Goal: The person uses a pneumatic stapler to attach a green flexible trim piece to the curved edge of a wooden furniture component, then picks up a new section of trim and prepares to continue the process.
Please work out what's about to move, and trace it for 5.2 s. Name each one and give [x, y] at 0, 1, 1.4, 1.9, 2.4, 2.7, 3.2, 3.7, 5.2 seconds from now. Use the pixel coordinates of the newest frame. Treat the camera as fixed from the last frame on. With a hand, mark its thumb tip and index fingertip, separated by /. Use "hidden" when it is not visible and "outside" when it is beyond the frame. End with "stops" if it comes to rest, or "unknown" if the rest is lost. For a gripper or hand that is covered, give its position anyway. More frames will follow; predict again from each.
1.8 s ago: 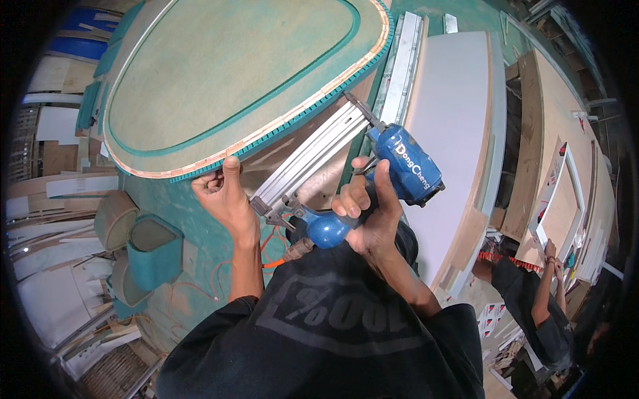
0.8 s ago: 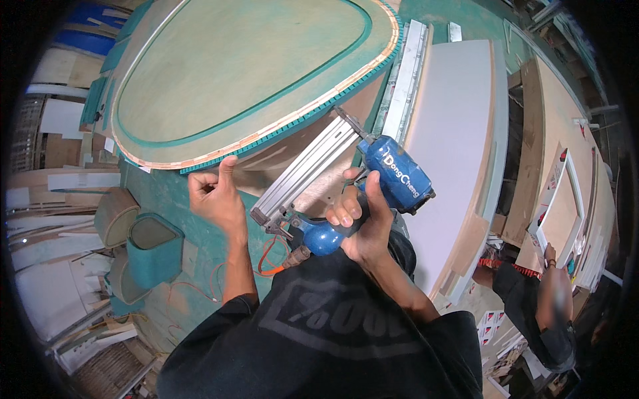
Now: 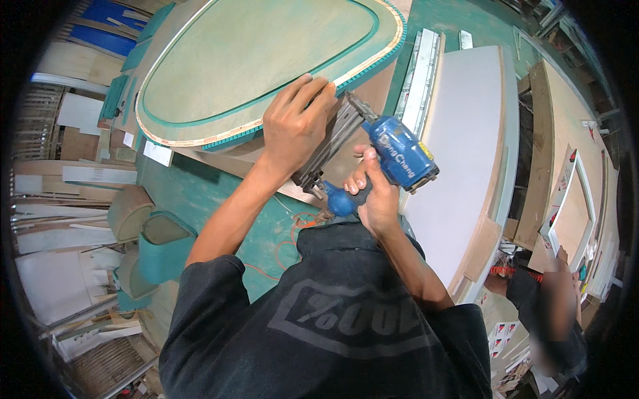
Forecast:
blue pneumatic stapler: [375, 152] [373, 151] [373, 151] [358, 152] [349, 159] [348, 161] [333, 171] [311, 180] [277, 181]
green notched flexible trim strip: [347, 87] [342, 87] [337, 90] [334, 95] [329, 94] [329, 99] [322, 103] [310, 107] [286, 115]
left hand: [329, 102]/[333, 86] [282, 117]/[279, 109] [286, 114]/[285, 108] [294, 110]/[292, 103] [296, 111]/[294, 104] [295, 113]/[295, 105] [280, 122]/[282, 109] [267, 127]/[271, 117] [229, 133]/[227, 127]
right hand: [372, 149]/[357, 151] [361, 147]/[356, 139] [363, 146]/[356, 151] [354, 148]/[345, 144] [344, 156]/[336, 150] [341, 158]/[334, 153] [326, 168]/[320, 166] [302, 177]/[300, 174] [264, 177]/[267, 170]

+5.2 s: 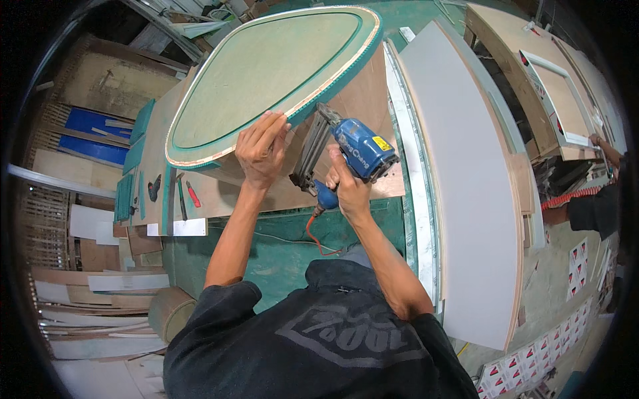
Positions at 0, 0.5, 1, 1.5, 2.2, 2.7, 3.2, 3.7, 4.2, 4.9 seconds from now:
blue pneumatic stapler: [345, 153] [344, 158] [338, 171] [342, 162] [334, 165] [336, 167] [329, 172] [317, 175] [313, 180] [313, 180]
green notched flexible trim strip: [334, 90] [329, 95] [324, 103] [324, 99] [323, 100] [324, 102] [321, 102] [319, 104] stops
left hand: [287, 126]/[285, 118] [279, 130]/[277, 122] [282, 132]/[278, 126] [280, 132]/[276, 124] [276, 132]/[274, 125] [278, 133]/[277, 126] stops
right hand: [334, 151]/[332, 150] [331, 157]/[331, 159] [322, 176]/[324, 177] [324, 173]/[325, 164] [314, 174]/[326, 163] [321, 168]/[323, 174] [318, 170]/[317, 169] [305, 173]/[308, 178] [300, 178]/[304, 183] [302, 178]/[302, 175]

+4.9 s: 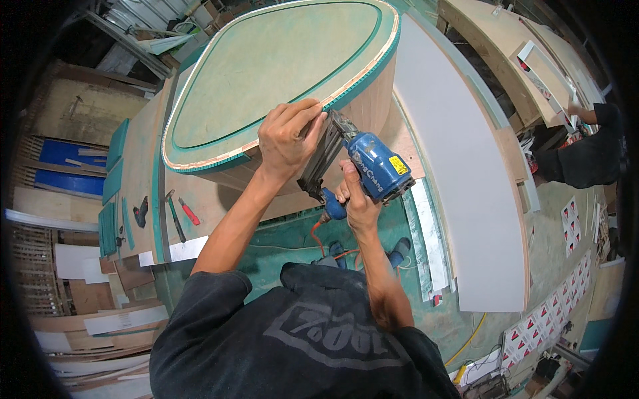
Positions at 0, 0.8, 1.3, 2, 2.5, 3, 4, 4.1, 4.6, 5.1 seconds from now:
blue pneumatic stapler: [357, 168] [358, 172] [414, 188] [469, 194] [450, 217] [385, 272] [224, 246] [222, 232] [241, 183] hidden
green notched flexible trim strip: [357, 90] [355, 91] [357, 89] [373, 80] stops
left hand: [321, 116]/[320, 106] [320, 116]/[319, 107] [326, 118]/[320, 103] [313, 151]/[301, 127] [370, 267]/[357, 251] [373, 310]/[347, 288] [310, 361]/[315, 363] [312, 358]/[317, 362] [242, 301]/[247, 302] [211, 235]/[214, 235]
right hand: [347, 167]/[343, 165] [348, 172]/[347, 175] [406, 181]/[404, 182] [463, 187]/[461, 190] [457, 205]/[451, 209] [398, 248]/[387, 258] [208, 237]/[223, 242] [204, 220]/[216, 225] [236, 185]/[238, 184] [220, 191]/[220, 191]

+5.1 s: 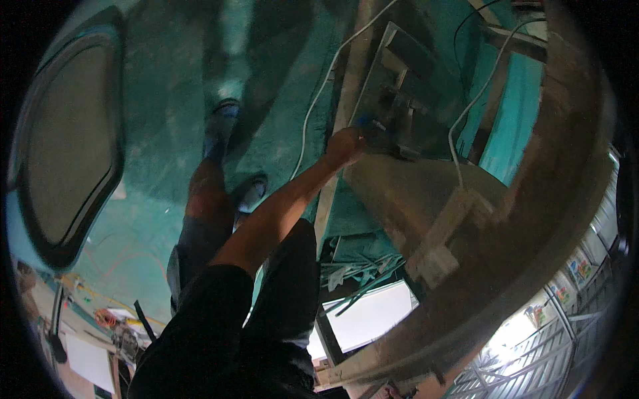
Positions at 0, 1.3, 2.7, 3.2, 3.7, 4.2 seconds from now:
blue pneumatic stapler: hidden hidden [353, 382] outside outside outside
silver strip of nails: hidden hidden [283, 307] outside outside hidden
left hand: [362, 139]/[358, 139] [365, 150]/[362, 150] [256, 320]/[263, 313] outside outside outside
right hand: [398, 348]/[397, 352] [396, 354]/[396, 356] [363, 376]/[370, 374] outside outside outside

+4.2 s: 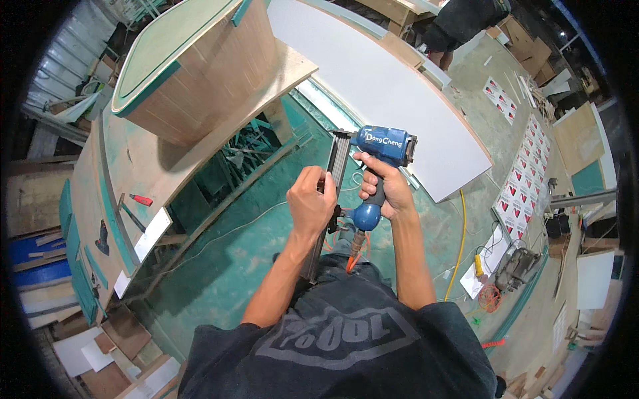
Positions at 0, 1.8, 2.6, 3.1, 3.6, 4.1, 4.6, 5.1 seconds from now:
blue pneumatic stapler: [365, 165] [389, 63] [383, 52] [376, 34] [348, 31] [298, 9] [284, 11] [284, 13]
green notched flexible trim strip: [243, 10] [243, 10] [243, 10] [243, 10] outside [250, 2] stops
left hand: [328, 176]/[324, 179] [301, 69]/[322, 82] [297, 48]/[315, 52] [298, 36]/[317, 35] [259, 5]/outside [248, 7]/[246, 0] [247, 8]/outside unknown
right hand: [367, 155]/[357, 157] [395, 51]/[390, 54] [391, 42]/[385, 42] [387, 27]/[376, 27] [349, 31]/[341, 34] [295, 8]/[292, 12] [279, 10]/[275, 15] [278, 11]/[273, 18]

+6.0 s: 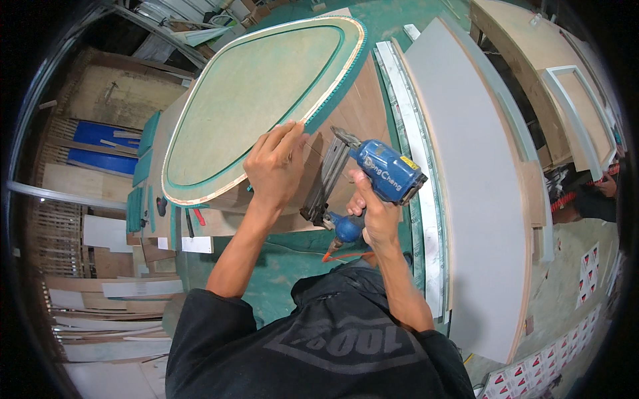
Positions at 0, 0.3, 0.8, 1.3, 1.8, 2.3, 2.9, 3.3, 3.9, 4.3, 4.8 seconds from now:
blue pneumatic stapler: [364, 177] [362, 166] [360, 164] [350, 174] [339, 184] [333, 193] [326, 196] [319, 206] [308, 210] [301, 216] [297, 217]
green notched flexible trim strip: [327, 108] [328, 109] [328, 107] [324, 110] [323, 112] [322, 118] [315, 125] [310, 137] [305, 138] [301, 143] [298, 146]
left hand: [302, 138]/[303, 125] [300, 141]/[301, 126] [301, 140]/[302, 126] [284, 152]/[283, 143] [285, 150]/[284, 141] [277, 160]/[276, 152] [268, 168]/[265, 160] [266, 173]/[263, 166] [261, 174]/[257, 168] stops
right hand: [359, 174]/[354, 171] [352, 166]/[350, 167] [347, 166]/[346, 166] [337, 171]/[339, 176] [328, 181]/[329, 186] [323, 191]/[323, 192] [316, 195]/[319, 194] [312, 201]/[315, 202] [299, 207]/[302, 207] [292, 214]/[297, 216] [288, 215]/[293, 216]

